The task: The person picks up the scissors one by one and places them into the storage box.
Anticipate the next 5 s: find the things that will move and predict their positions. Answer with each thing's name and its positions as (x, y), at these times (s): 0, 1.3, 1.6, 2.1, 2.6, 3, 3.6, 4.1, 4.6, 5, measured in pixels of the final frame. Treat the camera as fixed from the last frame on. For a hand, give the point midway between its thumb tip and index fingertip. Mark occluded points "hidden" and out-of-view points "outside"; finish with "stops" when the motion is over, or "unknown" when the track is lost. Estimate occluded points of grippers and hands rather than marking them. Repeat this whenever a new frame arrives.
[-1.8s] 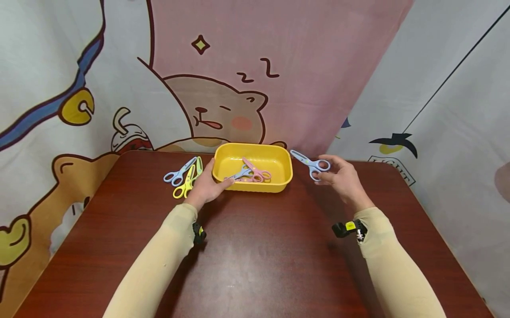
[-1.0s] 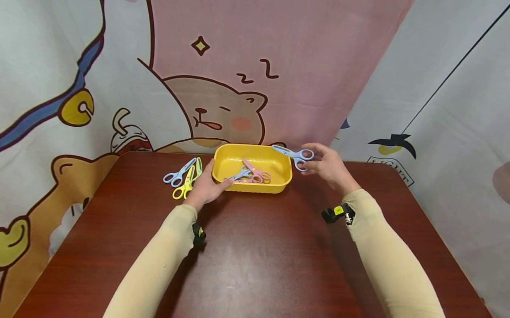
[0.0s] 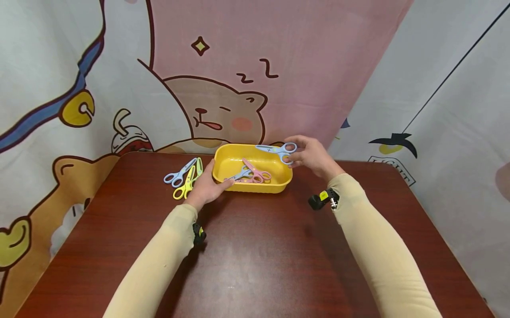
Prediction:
light blue scissors: (277, 151) (261, 157) (257, 160) (251, 166) (246, 168) (242, 170) stops
right hand: (291, 150) (273, 154) (272, 156) (266, 162) (261, 162) (256, 164) (255, 165) (261, 162) (270, 160) (276, 159)

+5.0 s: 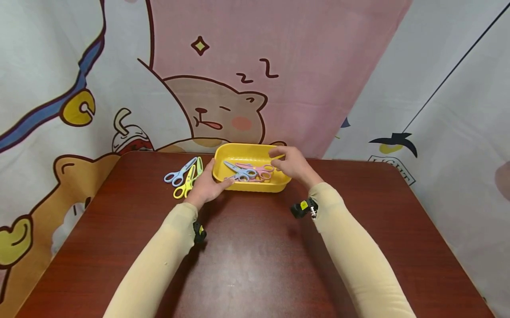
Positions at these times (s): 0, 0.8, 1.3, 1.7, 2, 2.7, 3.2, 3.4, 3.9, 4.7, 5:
right hand: (276, 159) (291, 160) (294, 166) (294, 170) (293, 171) (288, 171) stops

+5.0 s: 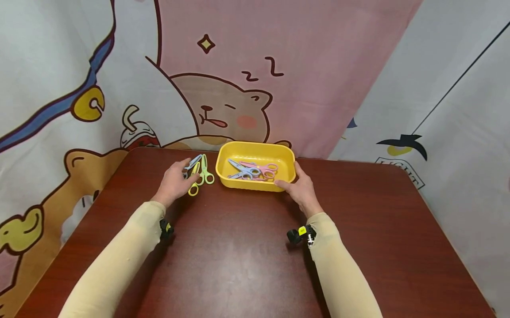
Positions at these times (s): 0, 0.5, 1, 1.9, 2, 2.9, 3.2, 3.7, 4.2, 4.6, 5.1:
left hand: (199, 166) (187, 167) (184, 170) (184, 171) (184, 170) (181, 170) (180, 169) (178, 168) (179, 166) (179, 166) (182, 164)

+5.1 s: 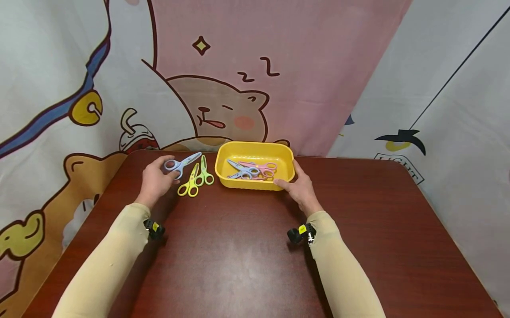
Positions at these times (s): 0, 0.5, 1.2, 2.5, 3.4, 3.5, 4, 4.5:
light blue scissors: (183, 163) (189, 161) (199, 158) (224, 140) (242, 139) (242, 140) (249, 143) (253, 148)
left hand: (181, 166) (187, 163) (196, 159) (222, 138) (240, 134) (240, 134) (247, 138) (251, 142)

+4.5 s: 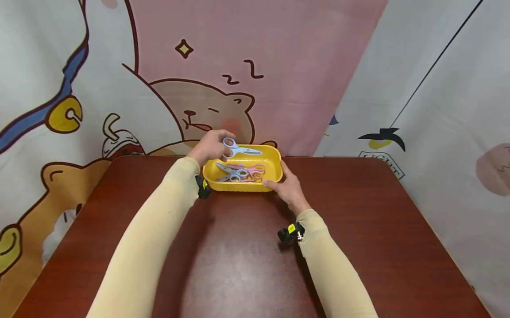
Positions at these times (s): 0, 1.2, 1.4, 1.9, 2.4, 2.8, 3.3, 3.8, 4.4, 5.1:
light blue scissors: (240, 150) (241, 168) (243, 169) (248, 163) stops
left hand: (238, 144) (239, 160) (239, 162) (236, 162) (233, 160) (227, 160) (221, 161) (214, 163) (205, 167) (192, 174)

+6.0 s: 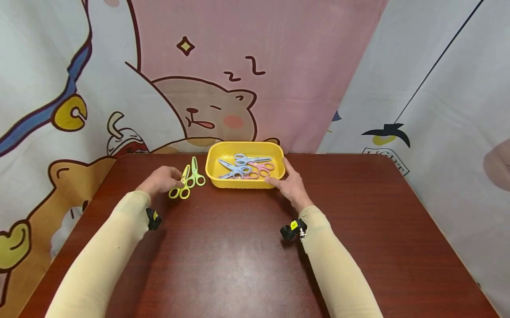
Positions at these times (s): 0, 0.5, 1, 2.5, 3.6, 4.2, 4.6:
yellow scissors: (183, 182) (183, 182) (183, 182) (186, 182) (181, 179) (181, 174) (183, 169)
left hand: (187, 182) (187, 185) (187, 189) (187, 191) (182, 183) (183, 177) (184, 172)

